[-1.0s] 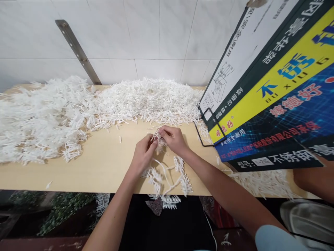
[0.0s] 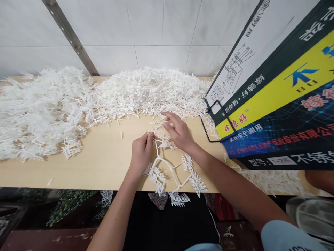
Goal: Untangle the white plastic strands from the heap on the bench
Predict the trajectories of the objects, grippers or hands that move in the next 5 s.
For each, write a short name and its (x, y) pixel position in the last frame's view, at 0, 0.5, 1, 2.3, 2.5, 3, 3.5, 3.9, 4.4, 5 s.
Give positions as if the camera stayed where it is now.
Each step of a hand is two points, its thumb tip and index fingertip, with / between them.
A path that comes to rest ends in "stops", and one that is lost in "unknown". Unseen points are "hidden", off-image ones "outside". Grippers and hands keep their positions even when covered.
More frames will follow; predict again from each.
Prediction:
right hand: (163, 124)/(160, 115) (173, 113)/(171, 124) (161, 129)/(160, 134) (172, 118)/(170, 122) (171, 119)/(167, 116) (172, 116)/(169, 114) (179, 110)/(174, 115) (162, 128)/(163, 131) (157, 137)/(155, 136) (165, 125)/(162, 116)

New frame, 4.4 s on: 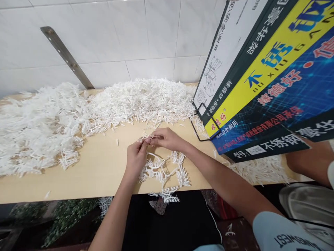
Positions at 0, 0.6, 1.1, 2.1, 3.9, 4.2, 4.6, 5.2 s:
white branching plastic sprig: (163, 170) (164, 170) (165, 171) (163, 169) (138, 213) (138, 194) (141, 185) (139, 186)
left hand: (149, 140)/(151, 147) (144, 139)/(146, 146) (146, 141)/(146, 150) (143, 137)/(147, 145) (153, 184)/(146, 163) (142, 166)/(133, 148) (145, 164)/(143, 161) (134, 156)/(132, 164)
right hand: (150, 141)/(148, 139) (156, 129)/(154, 121) (160, 124)/(161, 129) (152, 137)/(155, 142) (144, 190)/(152, 188) (149, 170)/(152, 172) (153, 157)/(156, 156) (155, 126)/(151, 124)

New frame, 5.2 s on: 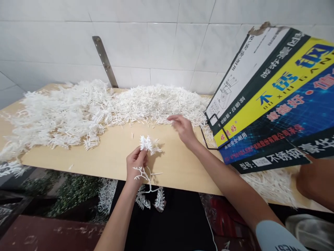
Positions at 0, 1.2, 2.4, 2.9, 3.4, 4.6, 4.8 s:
white branching plastic sprig: (148, 174) (156, 174) (158, 175) (158, 176) (159, 174) (159, 175) (138, 175)
left hand: (148, 148)/(144, 154) (157, 150)/(156, 153) (157, 152)/(159, 155) (158, 155)/(161, 157) (158, 152)/(161, 154) (157, 153)/(158, 154) (135, 156)/(131, 156)
right hand: (169, 125)/(166, 123) (158, 140)/(160, 142) (159, 135)/(154, 132) (164, 127)/(163, 133) (166, 127)/(166, 134) (165, 128)/(165, 136) (163, 132)/(160, 135)

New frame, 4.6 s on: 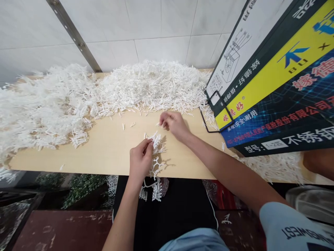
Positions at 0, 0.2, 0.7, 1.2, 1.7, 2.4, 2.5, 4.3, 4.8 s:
white branching plastic sprig: (156, 167) (131, 171) (144, 166) (155, 167) (155, 166) stops
left hand: (152, 144)/(153, 145) (125, 152)/(122, 152) (139, 140)/(137, 140) (150, 141)/(151, 144) (151, 139)/(153, 144) (148, 139)/(148, 147) (148, 139)/(148, 145) unknown
right hand: (158, 115)/(159, 124) (155, 121)/(153, 125) (160, 117)/(156, 115) (159, 119)/(161, 121) (152, 124)/(155, 130) (160, 113)/(158, 114) (150, 126)/(149, 124) (147, 139)/(145, 138) (159, 115)/(151, 117)

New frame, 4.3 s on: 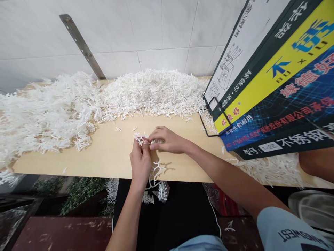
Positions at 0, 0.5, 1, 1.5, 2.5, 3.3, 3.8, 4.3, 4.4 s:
white branching plastic sprig: (153, 169) (154, 169) (155, 169) (154, 170) (132, 173) (144, 166) stops
right hand: (149, 142)/(147, 141) (161, 119)/(153, 121) (167, 112)/(162, 118) (165, 115)/(162, 119) (165, 117)/(160, 116) (155, 131)/(150, 128) (199, 170)/(199, 187) (211, 168)/(201, 171) (217, 169)/(203, 162)

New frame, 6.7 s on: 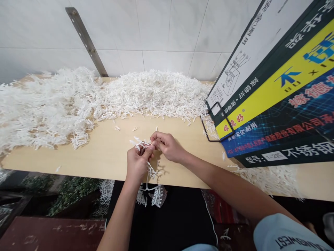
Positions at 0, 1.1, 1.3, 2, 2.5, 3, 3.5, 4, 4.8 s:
white branching plastic sprig: (150, 171) (151, 172) (151, 171) (154, 172) stops
left hand: (155, 144)/(151, 152) (149, 140)/(151, 147) (148, 141)/(147, 156) (151, 149)/(149, 151) (154, 144)/(154, 148) (153, 144)/(153, 152) (154, 144)/(154, 147) (156, 145)/(156, 147) (152, 143)/(153, 147)
right hand: (152, 141)/(154, 143) (158, 133)/(157, 133) (153, 144)/(152, 143) (150, 140)/(148, 142) (151, 141)/(148, 137) (160, 125)/(157, 122) (165, 120)/(162, 122) (169, 119)/(167, 126) (163, 125)/(159, 119)

